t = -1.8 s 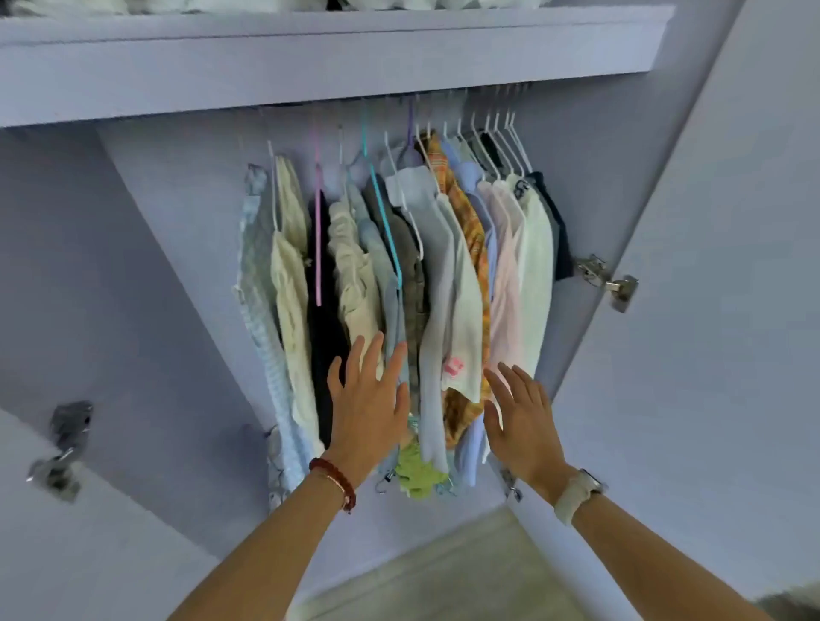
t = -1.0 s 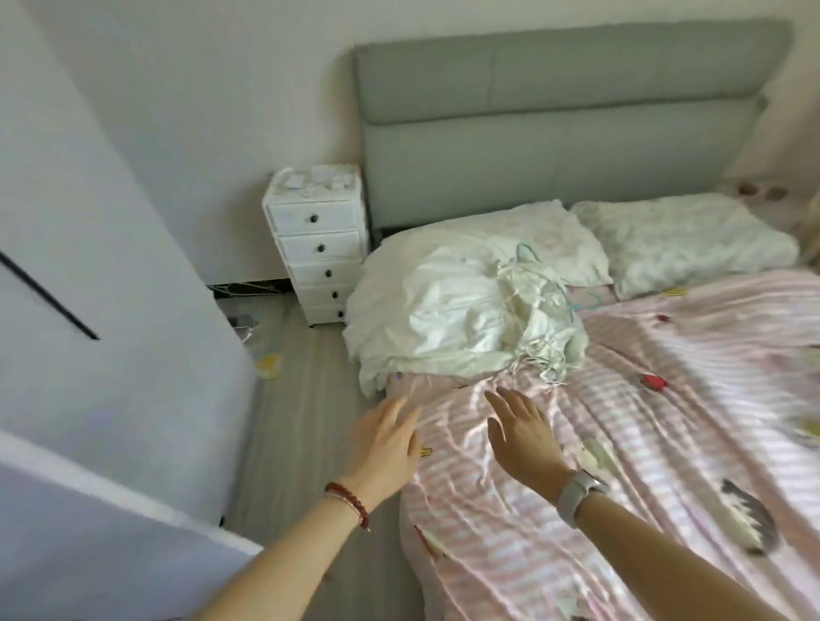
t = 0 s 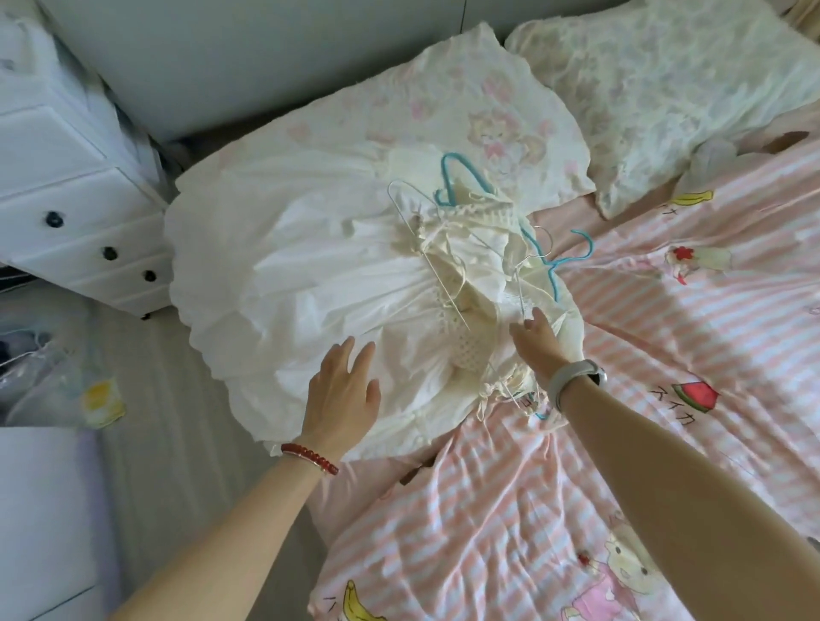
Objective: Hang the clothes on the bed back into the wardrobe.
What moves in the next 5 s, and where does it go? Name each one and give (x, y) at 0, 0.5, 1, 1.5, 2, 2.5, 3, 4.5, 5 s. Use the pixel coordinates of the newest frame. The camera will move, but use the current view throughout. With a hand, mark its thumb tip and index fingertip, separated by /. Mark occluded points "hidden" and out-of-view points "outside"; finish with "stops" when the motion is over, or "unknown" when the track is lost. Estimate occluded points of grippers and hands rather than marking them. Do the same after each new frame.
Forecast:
white smocked dress on white hanger: (372, 301) (379, 300) (422, 333) (564, 575) hidden hidden hidden hidden hidden
left hand: (372, 375)/(366, 337) (376, 326)/(369, 282) (505, 204)/(529, 72) unknown
right hand: (516, 322)/(534, 306) (506, 321)/(503, 308) (728, 223)/(708, 272) outside unknown

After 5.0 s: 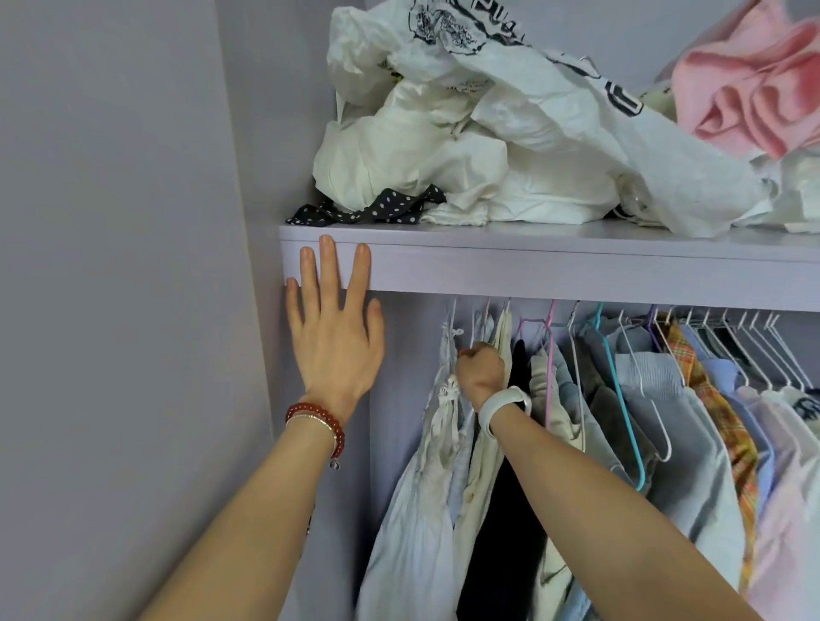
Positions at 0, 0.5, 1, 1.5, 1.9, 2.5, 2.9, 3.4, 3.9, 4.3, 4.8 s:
white smocked dress on white hanger: (416, 512) (413, 526) outside stops
pale blue and cream garments on hangers: (480, 442) (484, 416) stops
left hand: (369, 298)/(356, 245) (366, 307)/(357, 247) (575, 473)/(572, 416) unknown
right hand: (469, 353)/(461, 358) (456, 384)/(455, 391) (666, 505)/(658, 454) unknown

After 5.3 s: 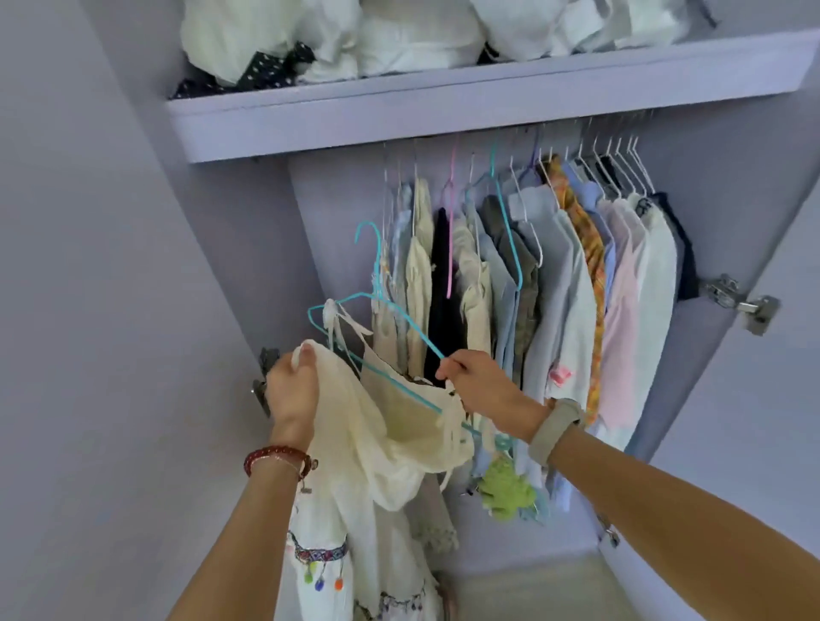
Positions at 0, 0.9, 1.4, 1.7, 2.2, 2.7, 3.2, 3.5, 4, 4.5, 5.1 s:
white smocked dress on white hanger: (386, 327) (386, 327) (386, 327) (386, 327) (386, 327) (386, 327) (386, 327) (354, 274) hidden hidden hidden
cream tasseled dress on blue hanger: (365, 474) (332, 342) (343, 364) (350, 349) (374, 387) (387, 380) (383, 381) (371, 387) (370, 380) (357, 346) (357, 346)
pale blue and cream garments on hangers: (413, 275) (413, 275) (413, 275) (413, 275) (413, 275) (420, 285) (415, 297) (375, 307) (388, 315) (362, 271) (362, 271)
bunch of trousers on hangers: (480, 294) (480, 294) (480, 294) (480, 294) (480, 294) (480, 294) (480, 294) (480, 294) (480, 294) (476, 298) (431, 308)
left hand: (302, 343)/(311, 353) (268, 214)/(274, 221) (288, 251)/(291, 260) (303, 218)/(305, 210) (351, 274)/(357, 272) (398, 240)/(388, 235) (362, 247)/(369, 241) (329, 248)/(337, 243) (364, 216)/(356, 196) (467, 246)/(464, 240) (405, 253)/(403, 238)
right hand: (446, 358)/(437, 376) (370, 226)/(356, 221) (356, 253)/(343, 250) (373, 246)/(366, 248) (373, 257)/(366, 269) (423, 258)/(422, 244) (418, 272)/(424, 238) (363, 275)/(356, 241) (442, 240)/(431, 228) (528, 251)/(526, 248) (431, 269)/(424, 236)

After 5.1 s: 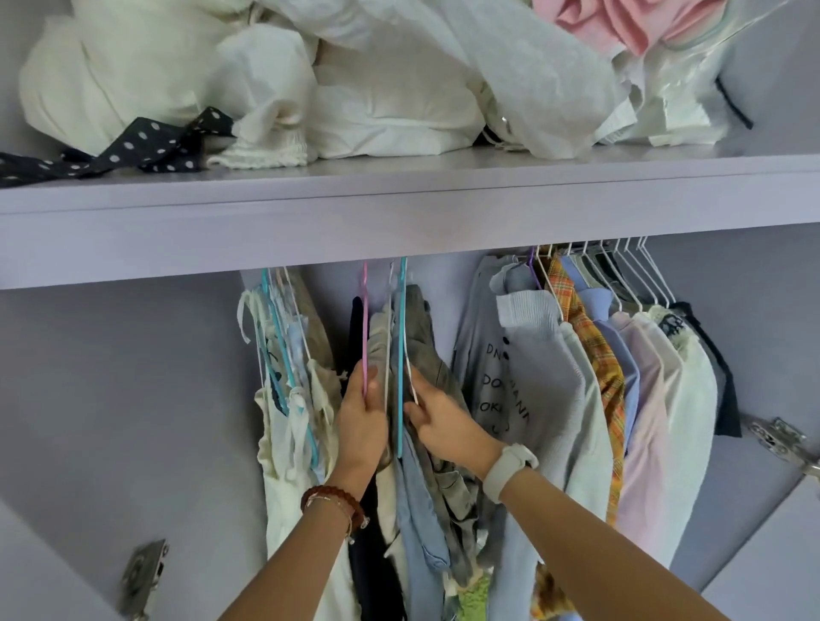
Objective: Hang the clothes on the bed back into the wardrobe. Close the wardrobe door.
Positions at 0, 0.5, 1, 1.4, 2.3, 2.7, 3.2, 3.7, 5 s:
bunch of trousers on hangers: (404, 455) (403, 451) (430, 413) stops
bunch of pastel and plaid shirts on hangers: (583, 416) (583, 416) (629, 395) (625, 411) (624, 413) (562, 431) (565, 437) (576, 439) outside
bunch of embroidered white and dark tops on hangers: (685, 410) (685, 410) (685, 410) (685, 410) (685, 410) (685, 410) (656, 411) (637, 415) hidden
left hand: (370, 377)/(368, 352) (409, 373)/(383, 333) (586, 351)/(553, 316) (562, 352)/(535, 323) (559, 348)/(537, 324) (512, 356)/(497, 333) (565, 350)/(515, 304) (550, 368)/(552, 320) unknown
right hand: (405, 401)/(396, 353) (455, 405)/(445, 368) (630, 362)/(628, 317) (615, 360)/(599, 335) (610, 357)/(612, 327) (539, 375)/(532, 333) (651, 338)/(648, 309) (653, 350)/(654, 306) unknown

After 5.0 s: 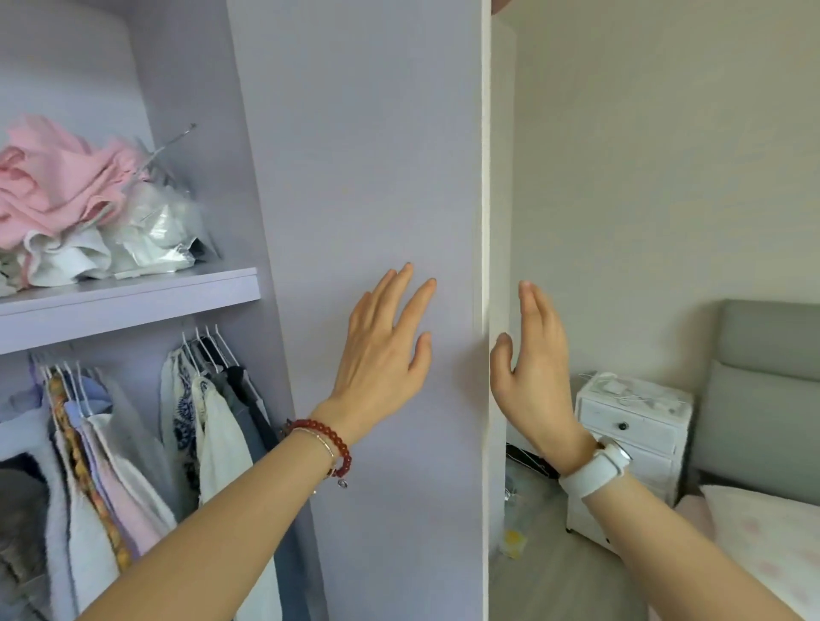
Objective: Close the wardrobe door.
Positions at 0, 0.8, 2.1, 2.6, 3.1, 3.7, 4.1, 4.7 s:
right wardrobe door: (384, 282) (153, 324) (138, 353) stops
left hand: (422, 333)/(425, 283) (21, 361)/(11, 280) unknown
right hand: (506, 332)/(515, 283) (118, 491)/(98, 415) outside unknown

